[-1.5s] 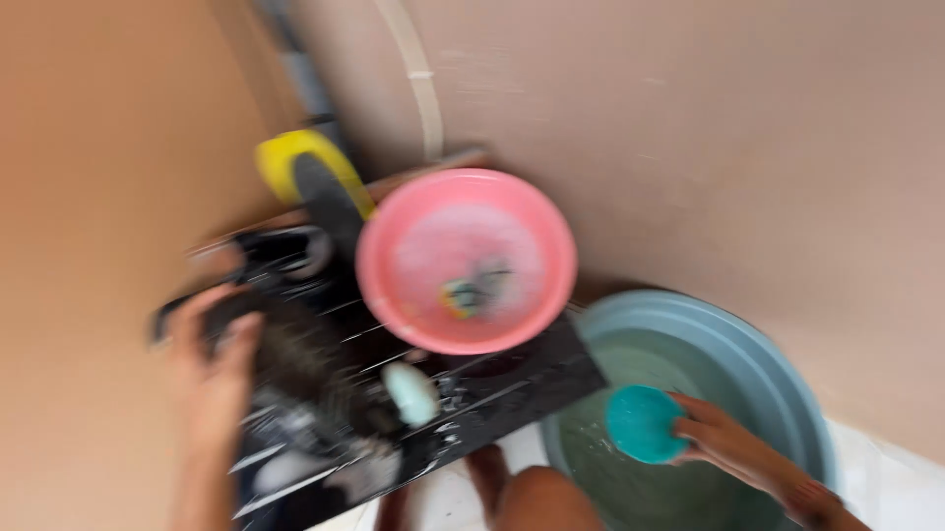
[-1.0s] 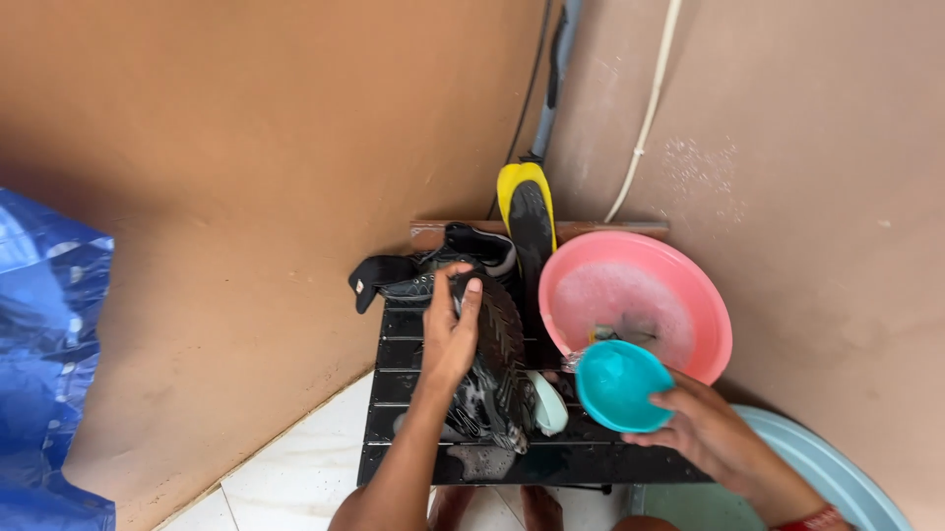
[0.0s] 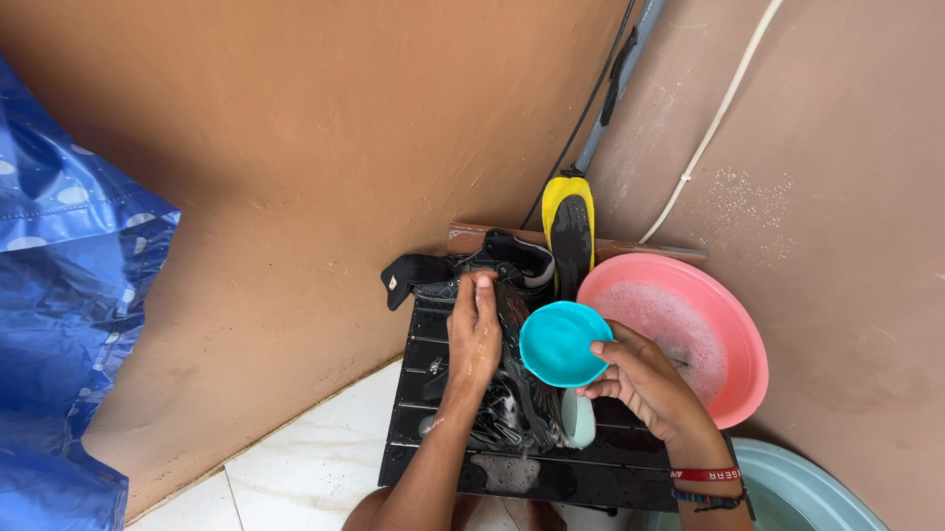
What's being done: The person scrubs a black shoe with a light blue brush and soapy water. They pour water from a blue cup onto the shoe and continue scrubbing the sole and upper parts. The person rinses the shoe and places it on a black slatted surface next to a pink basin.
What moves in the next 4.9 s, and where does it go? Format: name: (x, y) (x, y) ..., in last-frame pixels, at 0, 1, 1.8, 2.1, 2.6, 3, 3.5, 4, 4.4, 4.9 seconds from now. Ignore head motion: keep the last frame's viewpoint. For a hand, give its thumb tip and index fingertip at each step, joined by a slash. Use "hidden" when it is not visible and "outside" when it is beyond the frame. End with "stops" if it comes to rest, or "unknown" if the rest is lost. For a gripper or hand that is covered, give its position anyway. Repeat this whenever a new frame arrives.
black shoe: (512, 376) (500, 356) (501, 365) (495, 375) (493, 372) (485, 373) (486, 378) (485, 374) (485, 374) (499, 375)
small teal cup: (565, 344) (694, 357) (717, 350) (610, 361) (587, 368) (592, 376) (599, 358) stops
light blue scrub brush: (579, 417) (579, 417) (579, 417) (579, 417) (579, 417) (579, 417) (583, 421) (588, 422) (583, 413) (566, 371)
left hand: (479, 281)/(496, 280) (454, 265)/(473, 267) (471, 279)/(503, 287) (483, 294)/(512, 305) (461, 279)/(493, 282) (444, 271)/(477, 280) (455, 268)/(488, 290) (452, 265)/(487, 287) (456, 264)/(489, 287) (472, 267)/(502, 290)
right hand: (592, 343)/(575, 325) (598, 374)/(584, 348) (601, 367)/(585, 341) (567, 372)/(558, 356) (557, 374)/(558, 355) (567, 385)/(567, 369) (592, 431)/(575, 402) (610, 466)/(593, 440) (597, 462)/(588, 438) (549, 388)/(554, 374)

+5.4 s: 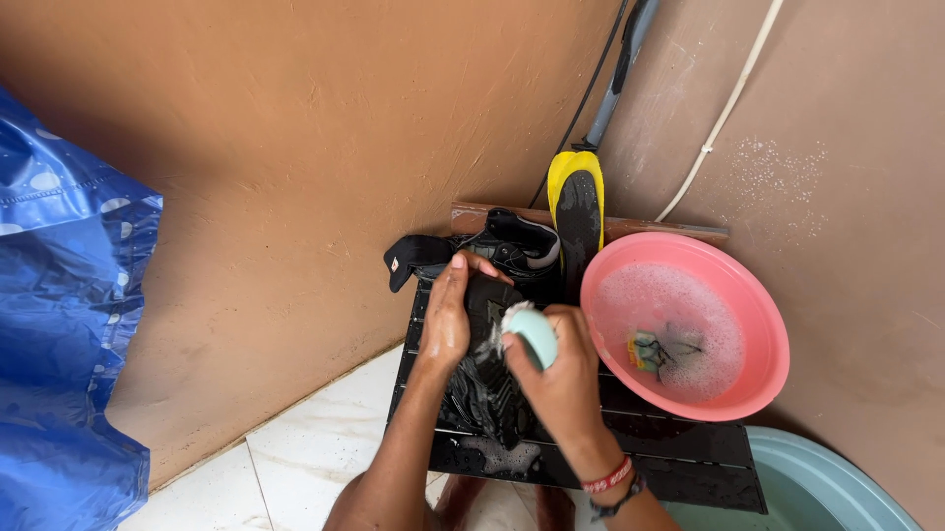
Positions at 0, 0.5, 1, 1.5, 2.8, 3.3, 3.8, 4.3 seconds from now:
black shoe: (487, 366) (481, 371) (495, 363) (478, 379) (489, 366) (478, 371) (490, 363) (484, 336)
light blue scrub brush: (529, 336) (508, 361) (546, 325) (507, 361) (531, 327) (511, 356) (536, 325) (488, 371)
left hand: (459, 256)/(496, 279) (461, 257)/(493, 279) (474, 262)/(501, 285) (478, 263)/(504, 286) (485, 270)/(510, 287) (476, 266)/(500, 283) (463, 262)/(485, 280) (456, 259)/(480, 278)
right hand: (505, 342)/(535, 337) (484, 368)/(512, 343) (513, 339)/(540, 325) (484, 367)/(511, 339) (502, 342)/(531, 324) (481, 368)/(503, 337) (503, 341)/(527, 317) (471, 376)/(495, 351)

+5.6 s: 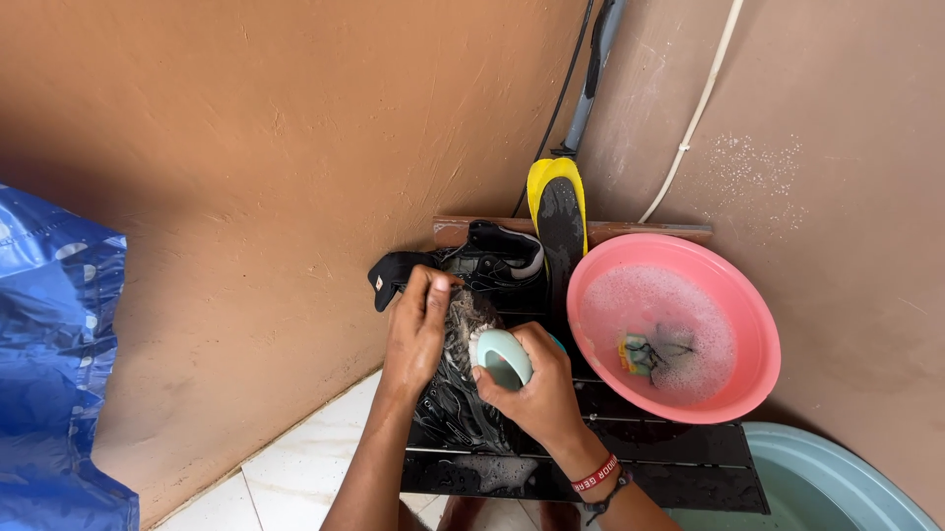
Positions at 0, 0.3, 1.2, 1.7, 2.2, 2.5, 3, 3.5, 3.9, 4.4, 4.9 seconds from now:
light blue scrub brush: (501, 358) (478, 389) (497, 366) (473, 400) (497, 360) (493, 368) (479, 393) (497, 378) (496, 374) (500, 354) (470, 394)
left hand: (438, 279)/(456, 292) (434, 283)/(472, 295) (423, 289)/(467, 296) (421, 289)/(470, 300) (420, 289)/(469, 298) (420, 287)/(471, 297) (419, 286)/(469, 298) (418, 291)/(463, 303) (426, 293)/(465, 305) (427, 296)/(471, 305) (419, 293)/(477, 305)
right hand: (475, 375)/(496, 355) (458, 404)/(479, 375) (464, 388)/(489, 364) (446, 414)/(468, 384) (461, 390)/(488, 367) (467, 397)/(491, 358) (459, 411)/(478, 361) (476, 402)/(495, 355) (471, 408)/(489, 358) (472, 384)/(497, 336) (447, 403)/(475, 358)

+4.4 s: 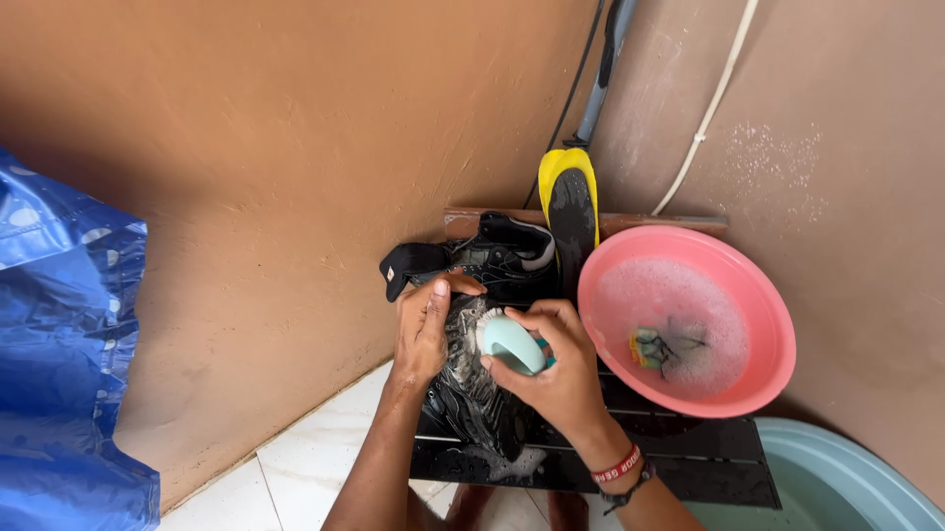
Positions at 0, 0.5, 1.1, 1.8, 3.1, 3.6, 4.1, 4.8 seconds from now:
black shoe: (472, 379) (465, 370) (483, 382) (482, 383) (485, 389) (487, 369) (464, 359) (457, 357)
light blue scrub brush: (509, 342) (480, 381) (518, 331) (513, 332) (518, 340) (548, 333) (464, 388) (451, 389)
left hand: (438, 284)/(481, 294) (430, 280)/(487, 294) (437, 274)/(473, 295) (446, 275)/(479, 298) (468, 283)/(485, 305) (478, 299)/(476, 288) (466, 281)/(463, 291) (453, 279)/(454, 288)
right hand: (482, 371)/(507, 325) (457, 390)/(485, 346) (486, 343)/(521, 305) (481, 346)/(516, 310) (491, 357)/(519, 304) (528, 343)/(554, 301) (444, 399)/(467, 353) (438, 396)/(458, 354)

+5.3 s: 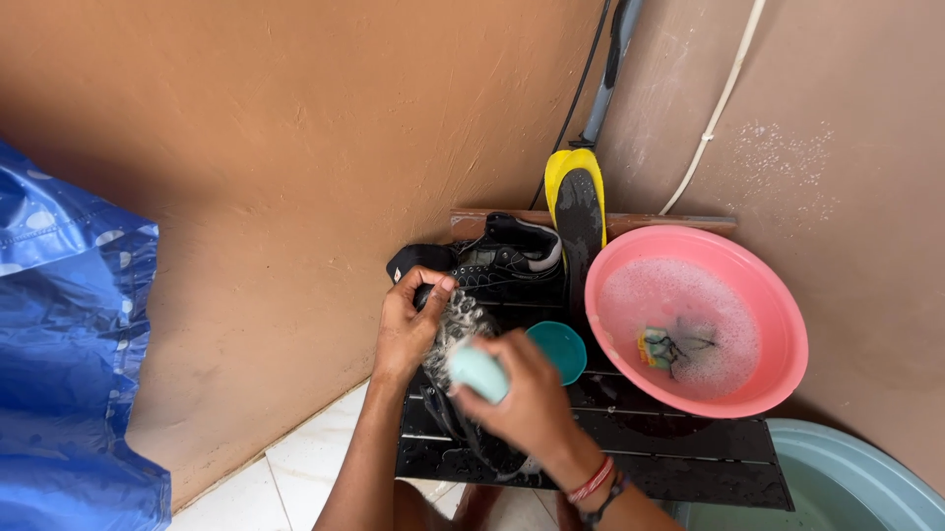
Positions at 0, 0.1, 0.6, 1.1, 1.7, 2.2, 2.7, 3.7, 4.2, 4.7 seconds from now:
black shoe: (458, 372) (465, 383) (462, 358) (474, 380) (473, 356) (473, 379) (479, 383) (475, 379) (471, 383) (469, 373)
light blue scrub brush: (477, 372) (498, 348) (454, 394) (507, 335) (469, 386) (505, 343) (533, 323) (526, 344) (509, 356) (489, 372)
left hand: (449, 281)/(452, 287) (449, 279)/(451, 286) (446, 278)/(448, 286) (460, 279)/(461, 290) (463, 279)/(470, 288) (460, 277)/(468, 288) (459, 280)/(464, 288) (446, 277)/(454, 286) (461, 280)/(465, 288) (478, 288)/(478, 295)
right hand: (455, 389)/(479, 352) (468, 370)/(494, 336) (439, 401)/(458, 360) (479, 355)/(502, 316) (454, 393)/(473, 350) (489, 360)/(512, 318) (499, 339)/(534, 307) (503, 354)/(537, 320) (481, 369)/(515, 336) (470, 377)/(504, 341)

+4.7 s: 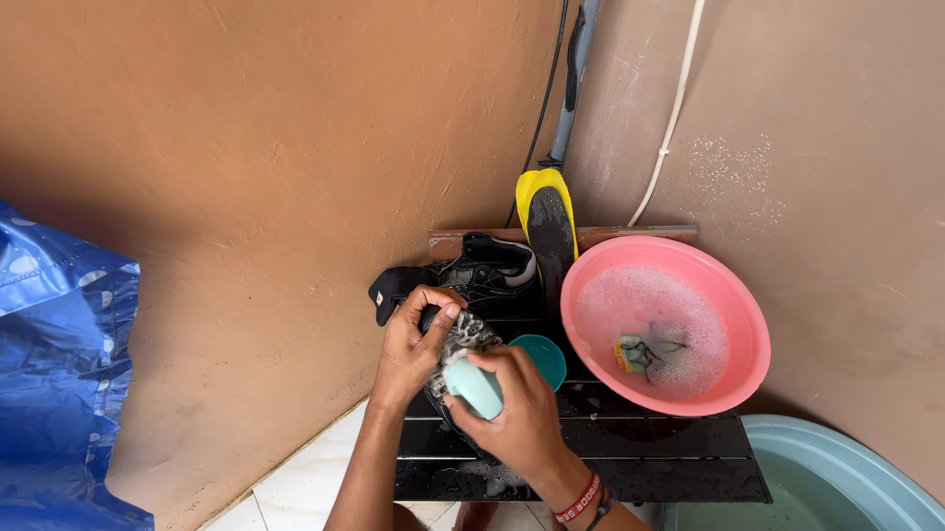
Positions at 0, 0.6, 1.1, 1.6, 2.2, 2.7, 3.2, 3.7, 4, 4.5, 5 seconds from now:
black shoe: (452, 386) (460, 392) (479, 388) (469, 392) (483, 383) (467, 383) (477, 385) (464, 383) (471, 386) (479, 388) (475, 395)
light blue scrub brush: (471, 385) (476, 377) (521, 333) (492, 364) (528, 339) (493, 364) (515, 342) (486, 375) (506, 351) (510, 342) (505, 357)
left hand: (456, 305)/(457, 312) (468, 305)/(470, 310) (471, 308)/(473, 314) (476, 308)/(478, 316) (475, 308)/(479, 317) (431, 297)/(476, 315) (419, 307)/(485, 318) (443, 293)/(476, 308) (449, 296)/(477, 311) (466, 304)/(489, 318) (464, 301)/(485, 313)
right hand: (454, 391)/(483, 354) (459, 378)/(484, 341) (490, 347)/(520, 311) (474, 373)/(488, 324) (505, 347)/(530, 307) (477, 366)/(494, 327) (486, 354)/(511, 311) (462, 391)/(483, 344) (484, 365)/(505, 327) (489, 354)/(506, 308) (481, 369)/(501, 328)

